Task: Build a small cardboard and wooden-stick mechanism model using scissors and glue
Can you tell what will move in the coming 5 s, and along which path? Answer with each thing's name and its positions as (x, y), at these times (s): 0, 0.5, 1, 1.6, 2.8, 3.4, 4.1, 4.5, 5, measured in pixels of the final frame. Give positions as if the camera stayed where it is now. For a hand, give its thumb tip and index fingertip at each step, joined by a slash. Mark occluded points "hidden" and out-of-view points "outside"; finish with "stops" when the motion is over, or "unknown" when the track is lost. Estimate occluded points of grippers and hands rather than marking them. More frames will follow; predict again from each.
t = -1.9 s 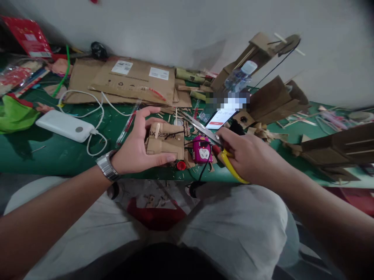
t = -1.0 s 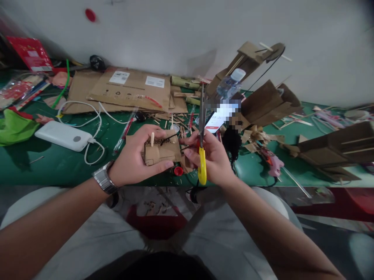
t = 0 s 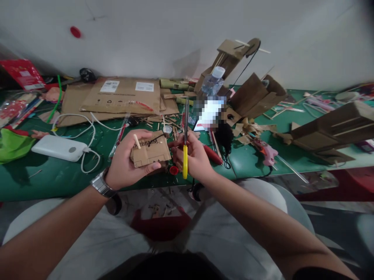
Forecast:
scissors with red and yellow handles: (186, 142) (180, 154) (177, 154) (177, 153) (196, 145) (174, 151) (178, 153) (179, 154) (185, 156)
small cardboard box model with wooden sticks: (150, 150) (150, 149) (152, 150) (150, 149) (151, 144) (151, 146) (159, 151) (163, 148) (165, 147)
left hand: (162, 165)/(152, 136) (162, 164)/(149, 133) (164, 167)/(150, 134) (160, 164)/(149, 131) (159, 166)/(145, 134) (165, 162)/(146, 134) (165, 169)/(150, 129) (167, 169)/(162, 121) (172, 169)/(161, 123)
right hand: (167, 151)/(181, 144) (161, 166)/(176, 153) (160, 169)/(171, 153) (161, 167)/(171, 154) (181, 153)/(178, 136) (181, 167)/(169, 142) (185, 167)/(188, 147) (184, 169)/(184, 144) (192, 168)/(187, 145)

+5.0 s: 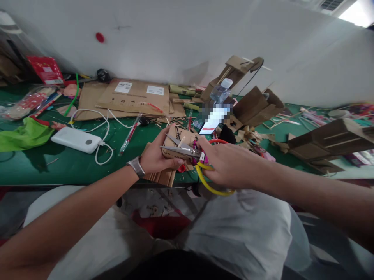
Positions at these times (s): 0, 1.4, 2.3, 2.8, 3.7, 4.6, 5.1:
scissors with red and yellow handles: (195, 154) (200, 153) (197, 152) (199, 150) (203, 150) (204, 154) (202, 153)
right hand: (202, 165)/(197, 145) (207, 166)/(205, 152) (212, 162)/(201, 143) (206, 160)/(202, 140) (211, 160)/(216, 157) (218, 163)/(221, 159) (208, 163)/(218, 158)

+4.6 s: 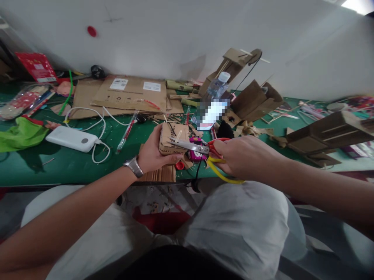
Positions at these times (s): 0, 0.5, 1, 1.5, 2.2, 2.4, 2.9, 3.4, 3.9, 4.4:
scissors with red and yellow handles: (202, 149) (199, 149) (195, 147) (195, 147) (193, 146) (193, 146) (192, 144) (192, 145) (192, 144) (194, 147)
right hand: (215, 159)/(219, 154) (206, 159)/(216, 153) (202, 158)/(209, 147) (209, 155)/(211, 147) (204, 155)/(207, 145) (208, 155)/(207, 145) (201, 155)/(206, 146) (199, 155)/(204, 144) (200, 154)/(206, 145) (199, 158)/(195, 140)

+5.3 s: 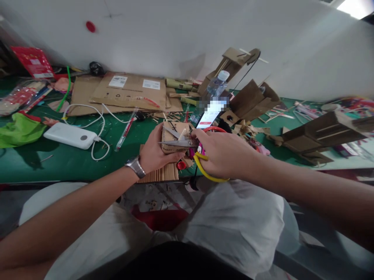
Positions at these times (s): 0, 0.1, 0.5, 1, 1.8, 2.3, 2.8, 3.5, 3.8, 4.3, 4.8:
scissors with red and yellow handles: (192, 143) (193, 144) (191, 138) (212, 126) (209, 139) (206, 140) (198, 132) (196, 141) stops
small cardboard box model with wooden sticks: (176, 138) (176, 138) (175, 134) (170, 134) (162, 129) (165, 129) (164, 132) (169, 139) (167, 137) (168, 140) (169, 140)
red bottle cap: (182, 165) (182, 165) (182, 165) (182, 165) (191, 165) hidden hidden hidden hidden hidden hidden
left hand: (186, 156)/(173, 127) (186, 156)/(173, 126) (183, 152)/(169, 123) (177, 152)/(165, 119) (171, 147)/(153, 121) (159, 141)/(147, 113) (168, 145)/(157, 124) (175, 153)/(167, 128) (170, 142)/(164, 121) (164, 137)/(166, 126) (166, 138)/(169, 128)
right hand: (197, 154)/(195, 137) (192, 156)/(193, 135) (191, 151)/(193, 124) (195, 143)/(199, 116) (217, 138)/(193, 143) (196, 151)/(197, 137) (201, 152)/(198, 130) (203, 153)/(193, 134) (202, 151)/(190, 133) (207, 150)/(201, 131) (206, 151)/(202, 134)

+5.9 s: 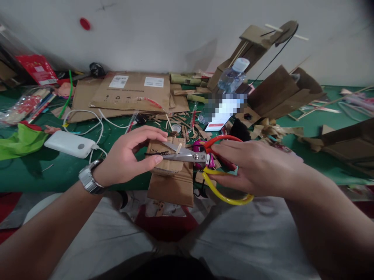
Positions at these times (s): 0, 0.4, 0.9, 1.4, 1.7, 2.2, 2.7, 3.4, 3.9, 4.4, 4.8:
left hand: (161, 156)/(167, 142) (162, 156)/(167, 143) (161, 155)/(166, 142) (164, 159)/(163, 130) (176, 173)/(165, 129) (178, 173)/(154, 121) (176, 173)/(151, 123) (175, 172)/(151, 125) (175, 173)/(150, 126) (178, 174)/(155, 128) (179, 175)/(156, 129)
right hand: (209, 173)/(213, 165) (210, 171)/(216, 165) (208, 171)/(209, 160) (213, 174)/(208, 150) (212, 178)/(208, 156) (207, 174)/(207, 157) (209, 174)/(212, 160) (215, 172)/(218, 166) (216, 172)/(219, 167) (207, 173)/(208, 156) (204, 172)/(213, 164)

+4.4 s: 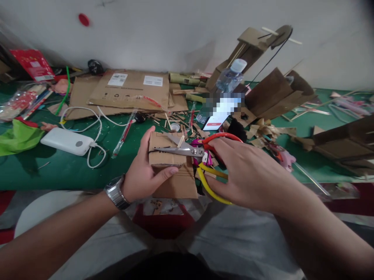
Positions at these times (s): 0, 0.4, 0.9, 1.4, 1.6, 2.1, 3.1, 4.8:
scissors with red and yellow handles: (196, 152) (195, 153) (195, 153) (193, 146) (191, 144) (192, 144) (217, 132) (190, 172)
small cardboard box model with wooden sticks: (167, 151) (167, 152) (167, 152) (164, 148) (163, 147) (163, 147) (154, 138) (150, 139)
left hand: (178, 171)/(155, 125) (179, 171)/(156, 126) (179, 170)/(154, 128) (169, 169)/(161, 119) (168, 168)/(160, 118) (167, 167)/(158, 118) (159, 156)/(148, 113) (156, 151)/(145, 122)
right hand: (205, 169)/(207, 154) (203, 169)/(212, 161) (202, 171)/(213, 164) (200, 162)/(205, 151) (201, 155)/(202, 145) (209, 152)/(206, 144) (220, 146)/(221, 133) (187, 212)/(174, 205)

